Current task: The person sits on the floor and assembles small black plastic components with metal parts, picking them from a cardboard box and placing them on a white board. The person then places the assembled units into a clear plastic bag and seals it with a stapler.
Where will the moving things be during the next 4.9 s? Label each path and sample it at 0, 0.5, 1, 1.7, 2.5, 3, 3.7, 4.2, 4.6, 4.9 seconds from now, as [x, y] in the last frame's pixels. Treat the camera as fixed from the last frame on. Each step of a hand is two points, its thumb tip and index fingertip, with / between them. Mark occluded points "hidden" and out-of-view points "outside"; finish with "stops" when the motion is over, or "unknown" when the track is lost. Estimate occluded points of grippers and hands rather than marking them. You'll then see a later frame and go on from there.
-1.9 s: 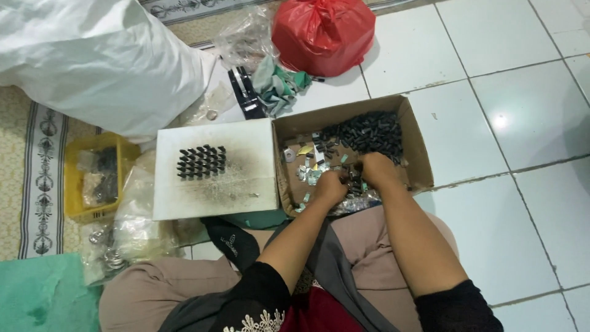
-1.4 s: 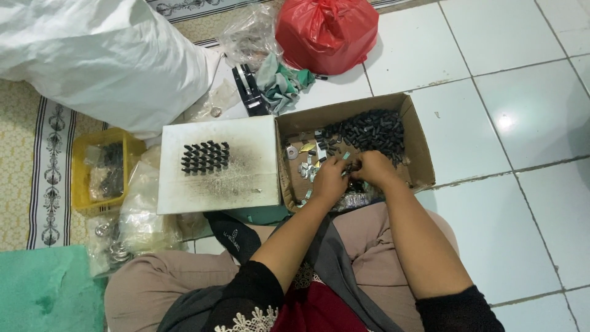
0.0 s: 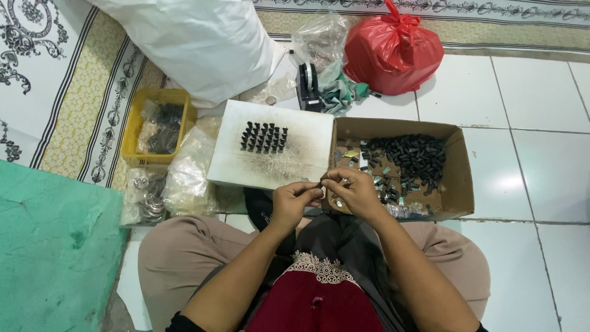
small black plastic component: [322, 184] [310, 185] [299, 169] [296, 163] [294, 159] [280, 122] [281, 128] [283, 133] stops
left hand: [320, 190]/[318, 185] [310, 190]/[310, 186] [297, 174]/[299, 168] [295, 169]/[296, 162] [293, 164]/[292, 156] [302, 167]/[298, 161] [302, 167]/[298, 161] [305, 169]/[302, 162] [331, 185]/[332, 177] [378, 193]/[383, 188]
right hand: [323, 180]/[325, 178] [313, 183]/[309, 181] [300, 167]/[300, 165] [295, 166]/[298, 159] [294, 160]/[294, 156] [283, 119]/[285, 114] [281, 128]/[280, 124] [305, 119]/[305, 114] [406, 171]/[407, 167] [414, 191]/[412, 186]

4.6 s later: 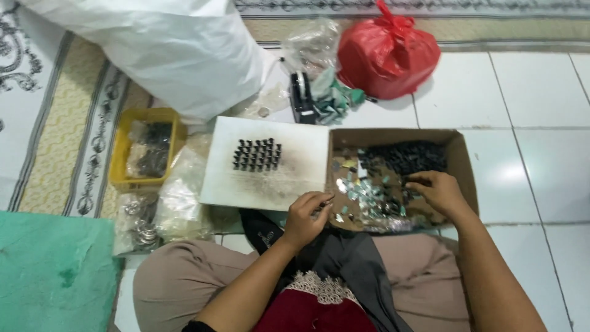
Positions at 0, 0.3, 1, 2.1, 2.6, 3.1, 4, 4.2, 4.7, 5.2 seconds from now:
small black plastic component: hidden hidden [396, 194] [323, 208] [299, 207] [289, 188] [279, 139] [278, 140] [275, 145] [275, 145]
left hand: [331, 203]/[332, 195] [381, 206]/[386, 200] [392, 203]/[393, 197] [321, 216]/[322, 210] [295, 214]/[296, 207] [283, 195]/[284, 188] [288, 182]/[286, 175] [287, 182]/[285, 175] [277, 180]/[274, 180] [149, 199]/[142, 188]
right hand: [409, 183]/[411, 177] [418, 200]/[416, 195] [400, 202]/[403, 199] [327, 210]/[328, 206] [297, 207]/[297, 204] [285, 189]/[289, 183] [278, 134]/[277, 129] [276, 135]/[276, 132] [266, 127]/[270, 121] [182, 205]/[171, 201]

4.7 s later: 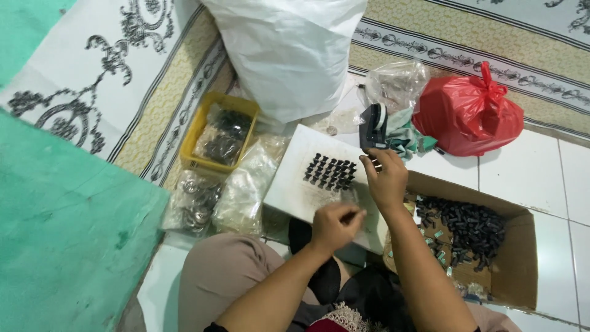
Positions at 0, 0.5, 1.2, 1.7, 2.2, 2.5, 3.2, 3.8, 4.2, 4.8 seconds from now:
small clear plastic bag: hidden hidden [235, 186] [249, 199] [293, 230] [345, 257] [361, 270] [367, 253] [325, 229] [323, 217]
left hand: [363, 212]/[360, 210] [228, 191]/[224, 179] [228, 189]/[225, 181] [244, 183]/[238, 182] [290, 238]/[288, 225] [331, 278]/[328, 272] [346, 275]/[347, 263] [374, 277]/[368, 247] [316, 226]/[312, 211] [307, 216]/[316, 219]
right hand: [363, 156]/[368, 151] [252, 206]/[244, 198] [248, 208]/[235, 184] [255, 214]/[257, 197] [311, 229]/[309, 221] [358, 265]/[354, 259] [365, 278]/[378, 250] [363, 244]/[374, 215] [334, 241]/[349, 203] [324, 226]/[331, 206]

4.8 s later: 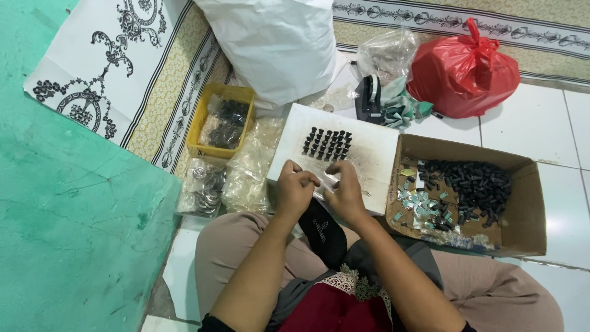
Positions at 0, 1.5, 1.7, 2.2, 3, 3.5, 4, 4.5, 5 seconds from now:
small clear plastic bag: [322, 182] [322, 175] [323, 176] [318, 174] [321, 178] [319, 174] [317, 173] [317, 172] [318, 168]
bunch of black plastic components: [343, 148] [344, 149] [347, 150] [324, 163] [324, 164] [318, 170] hidden hidden hidden
left hand: [307, 182]/[315, 184] [312, 178]/[315, 175] [316, 176]/[317, 173] [315, 173]/[316, 165] [317, 174]/[319, 160] [312, 172]/[313, 157] [302, 172]/[310, 162] stops
right hand: [325, 190]/[329, 170] [341, 158]/[343, 141] [343, 159]/[345, 143] [324, 179]/[319, 154] [323, 175]/[317, 160] [327, 164]/[327, 150] [342, 153]/[347, 137] [326, 157]/[329, 134] [333, 157]/[330, 140]

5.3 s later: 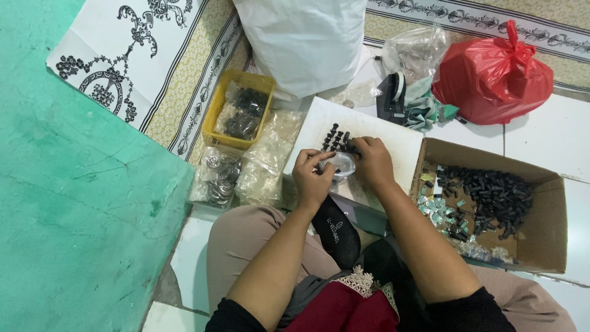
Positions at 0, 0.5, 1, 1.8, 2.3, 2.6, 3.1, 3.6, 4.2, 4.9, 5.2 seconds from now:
small clear plastic bag: [340, 167] [342, 165] [337, 168] [335, 164] [334, 165] [332, 164] [333, 163] [335, 163] [329, 166] [324, 157] [331, 157]
bunch of black plastic components: [352, 147] [363, 139] [350, 158] [337, 162] hidden hidden hidden hidden hidden hidden hidden
bunch of black plastic components: [337, 140] [337, 140] [337, 140] [337, 140] [337, 140] [348, 141] [354, 147] [366, 142] [331, 152] hidden hidden
bunch of black plastic components: [330, 136] [330, 136] [330, 136] [330, 136] [330, 136] [330, 136] [330, 136] [330, 136] [330, 136] [332, 142] [345, 143]
left hand: [328, 167]/[335, 156] [332, 165]/[331, 149] [334, 166]/[334, 149] [324, 166]/[327, 149] [319, 167]/[325, 154] [316, 166]/[321, 155] [317, 165]/[323, 155] [321, 162]/[324, 150] [316, 162]/[319, 149] [310, 161]/[313, 151] [315, 158]/[318, 146]
right hand: [353, 155]/[352, 144] [364, 148]/[370, 136] [346, 166]/[342, 155] [342, 155]/[346, 140] [353, 136]/[358, 132] [341, 159]/[351, 130] [350, 153]/[352, 145] [357, 149]/[361, 140] [332, 158]/[329, 144] [330, 151]/[327, 137] [344, 150]/[340, 139]

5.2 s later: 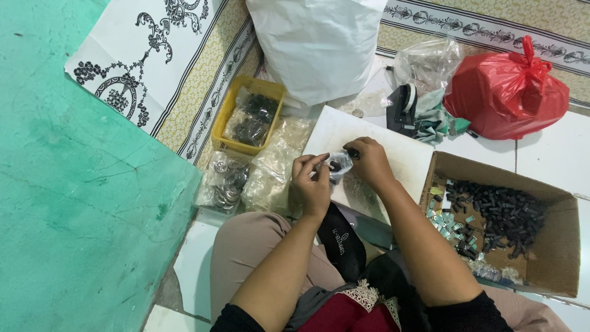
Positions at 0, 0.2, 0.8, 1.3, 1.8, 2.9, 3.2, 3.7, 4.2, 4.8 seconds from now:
small clear plastic bag: [337, 166] [341, 167] [334, 170] [330, 173] [332, 172] [330, 168] [326, 165] [332, 167] [331, 171] [361, 181]
bunch of black plastic components: [352, 152] [359, 154] [341, 146] [338, 164] [335, 164] hidden hidden hidden hidden hidden
left hand: [322, 166]/[325, 155] [328, 165]/[331, 155] [325, 168]/[312, 149] [323, 167]/[311, 145] [322, 165]/[307, 144] [319, 167]/[308, 149] [315, 165]/[304, 151] [323, 164]/[312, 151] [325, 166]/[317, 153] [349, 181]/[348, 166]
right hand: [351, 159]/[347, 147] [354, 161]/[353, 149] [330, 156]/[335, 143] [331, 170]/[330, 157] [337, 170]/[326, 154] [348, 148]/[349, 137] [343, 166]/[333, 155] [351, 168]/[351, 160] [335, 165]/[333, 154] [381, 168]/[381, 157]

